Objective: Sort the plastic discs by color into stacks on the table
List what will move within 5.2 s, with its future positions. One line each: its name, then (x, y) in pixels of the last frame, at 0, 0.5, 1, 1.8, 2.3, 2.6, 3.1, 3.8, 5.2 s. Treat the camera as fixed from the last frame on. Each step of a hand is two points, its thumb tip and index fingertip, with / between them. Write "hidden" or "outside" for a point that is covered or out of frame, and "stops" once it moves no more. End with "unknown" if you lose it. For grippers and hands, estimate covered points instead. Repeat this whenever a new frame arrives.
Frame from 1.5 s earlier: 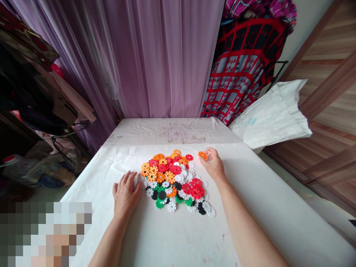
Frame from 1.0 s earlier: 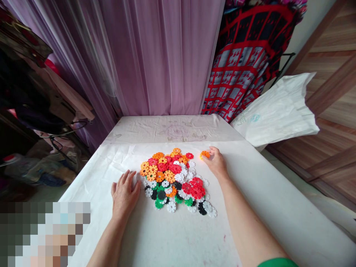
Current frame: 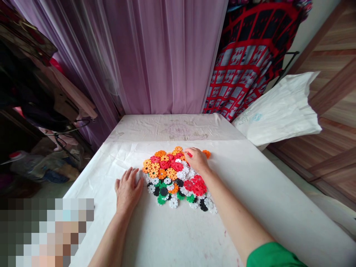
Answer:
orange plastic disc: hidden (178, 154) (177, 153) (206, 152) (205, 153) (205, 153) (206, 152) (205, 154) (207, 151)
right hand: (186, 154)/(182, 153) (179, 158)/(177, 154) (177, 157)/(176, 152) (206, 154)/(210, 148) (211, 154)/(211, 148) (209, 154)/(209, 148) (204, 156)/(206, 147) (202, 157)/(201, 155) (204, 153)/(210, 144)

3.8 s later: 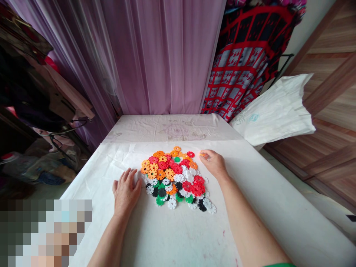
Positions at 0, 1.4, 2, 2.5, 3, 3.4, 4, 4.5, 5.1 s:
orange plastic disc: hidden hidden hidden (189, 161) (191, 162) (189, 161) (207, 149) (204, 151) (205, 151)
right hand: (200, 157)/(199, 155) (203, 153)/(208, 144) (206, 153)/(203, 149) (194, 165)/(186, 164) (192, 166)/(189, 162) (189, 166)/(187, 159) (205, 152)/(207, 144) (204, 153)/(205, 144) (200, 157)/(209, 144)

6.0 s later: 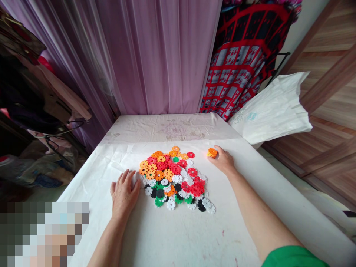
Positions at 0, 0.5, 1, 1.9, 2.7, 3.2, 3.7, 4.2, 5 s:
orange plastic disc: hidden hidden hidden hidden (172, 192) (173, 191) (170, 191) (182, 178) (202, 158)

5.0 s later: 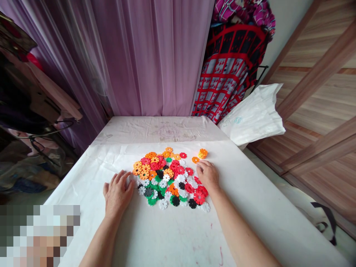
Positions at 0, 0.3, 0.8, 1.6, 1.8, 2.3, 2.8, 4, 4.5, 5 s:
orange plastic disc: (174, 191) (174, 191) (174, 191) (174, 191) (174, 191) (174, 191) (172, 188) (194, 156) stops
right hand: (198, 166)/(195, 164) (196, 163)/(193, 161) (183, 162)/(179, 159) (173, 170)/(167, 166) (173, 188)/(168, 184) (176, 198)/(171, 188) (173, 193)/(170, 183) (194, 163)/(191, 160) (194, 163)/(191, 160) (191, 163)/(189, 162)

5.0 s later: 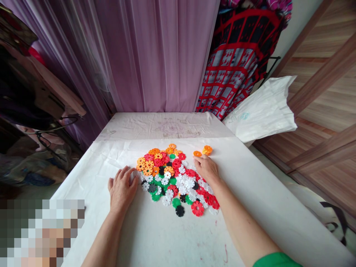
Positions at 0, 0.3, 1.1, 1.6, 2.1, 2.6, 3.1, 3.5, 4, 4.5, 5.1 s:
orange plastic disc: hidden hidden hidden hidden hidden hidden (184, 194) (184, 193) (199, 153) stops
right hand: (195, 160)/(192, 158) (201, 159)/(198, 156) (207, 158)/(205, 155) (199, 162)/(194, 159) (200, 160)/(196, 157) (182, 190)/(179, 186) (183, 194)/(183, 190) (183, 197)/(183, 189) (199, 156)/(199, 152) (201, 153)/(199, 153) (195, 154)/(200, 155)

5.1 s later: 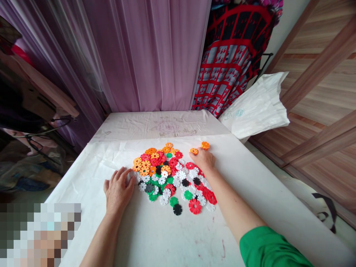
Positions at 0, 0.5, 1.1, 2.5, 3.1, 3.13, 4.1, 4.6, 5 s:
orange plastic disc: hidden hidden hidden (170, 172) (171, 172) (171, 172) (194, 150) stops
pile of multicolored plastic discs: (173, 177) (173, 177) (174, 178) (179, 181) (174, 182) stops
left hand: (132, 176)/(132, 170) (132, 176)/(132, 171) (144, 166)/(137, 158) (151, 165)/(152, 158) (139, 173)/(138, 165) stops
right hand: (191, 152)/(196, 153) (193, 153)/(197, 152) (199, 152)/(197, 151) (195, 157)/(191, 156) (168, 176)/(167, 172) (167, 176)/(167, 172) (195, 152)/(196, 151) (197, 156)/(194, 157) (197, 156)/(193, 155)

